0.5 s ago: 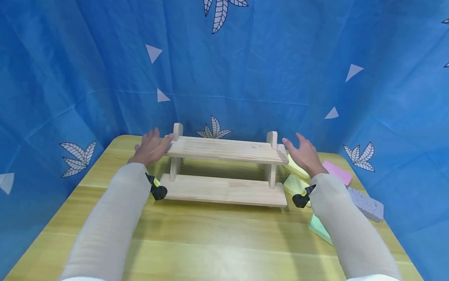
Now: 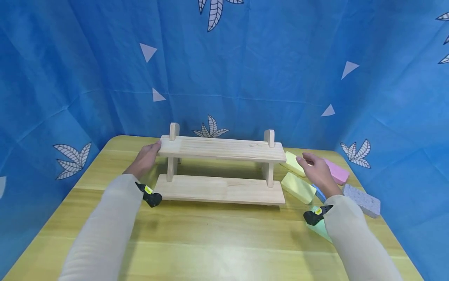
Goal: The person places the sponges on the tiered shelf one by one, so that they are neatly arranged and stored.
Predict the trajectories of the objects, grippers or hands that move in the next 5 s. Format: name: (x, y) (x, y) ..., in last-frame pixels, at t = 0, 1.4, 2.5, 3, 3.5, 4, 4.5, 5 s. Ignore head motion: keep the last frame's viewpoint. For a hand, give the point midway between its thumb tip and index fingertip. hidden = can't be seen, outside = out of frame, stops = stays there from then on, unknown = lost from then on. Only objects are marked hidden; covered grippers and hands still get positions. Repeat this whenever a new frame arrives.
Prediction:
yellow sponge: (298, 188) (297, 188) (296, 186) (299, 180) (309, 170) (310, 160) (294, 158) (272, 155)
right hand: (301, 154) (302, 186) (301, 187) (304, 183) (315, 173) (316, 161) (301, 158) (278, 157)

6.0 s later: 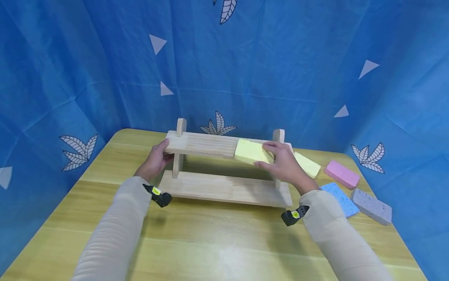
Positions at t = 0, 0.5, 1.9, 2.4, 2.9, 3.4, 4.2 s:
yellow sponge: (254, 153) (237, 151) (194, 148) (187, 145) (184, 143) stops
right hand: (259, 154) (242, 151) (201, 147) (195, 145) stops

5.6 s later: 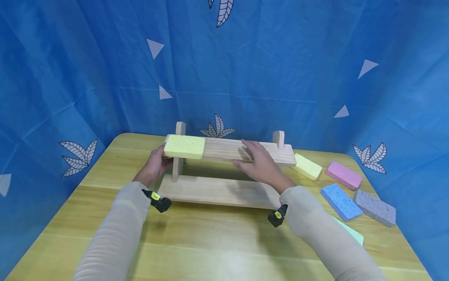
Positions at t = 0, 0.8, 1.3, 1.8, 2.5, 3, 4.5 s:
green sponge: (350, 233) (350, 233) (350, 233) (350, 233) (350, 233) (333, 237) (310, 223)
right hand: (239, 150) (274, 163) (298, 179) (321, 202) (349, 225) (345, 233) (327, 221)

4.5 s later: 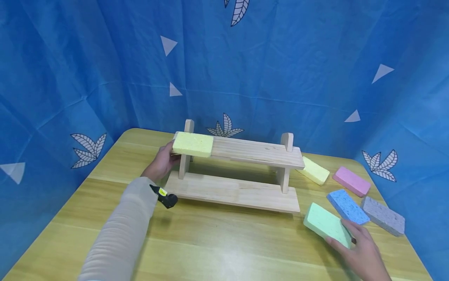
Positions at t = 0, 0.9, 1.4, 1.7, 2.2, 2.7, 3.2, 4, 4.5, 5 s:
green sponge: (328, 226) (314, 208) (297, 191) (290, 180) (275, 164) (264, 158) (254, 154) (235, 150) (231, 148) (231, 148)
right hand: (334, 227) (320, 208) (303, 190) (296, 180) (281, 165) (271, 158) (260, 154) (241, 149) (236, 147) (237, 147)

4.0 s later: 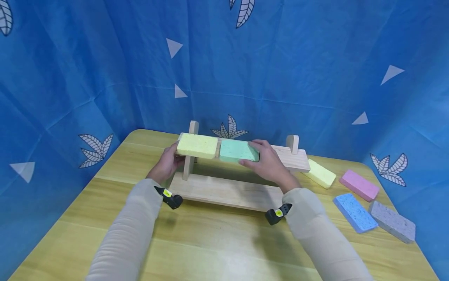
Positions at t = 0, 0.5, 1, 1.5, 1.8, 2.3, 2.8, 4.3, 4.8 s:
right hand: (245, 151) (241, 149) (241, 149) (243, 149) (249, 148) (264, 150) (288, 151) (328, 173) (327, 176)

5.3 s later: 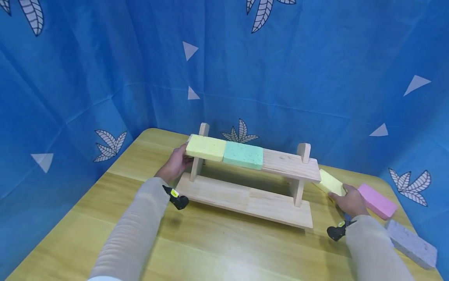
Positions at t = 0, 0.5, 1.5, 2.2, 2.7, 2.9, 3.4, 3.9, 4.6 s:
yellow sponge: (330, 184) (332, 185) (346, 174) (354, 167) (349, 162) (343, 161) (322, 162) (302, 165) (288, 164)
right hand: (337, 188) (337, 189) (350, 177) (362, 171) (361, 166) (356, 165) (339, 166) (319, 168) (306, 167)

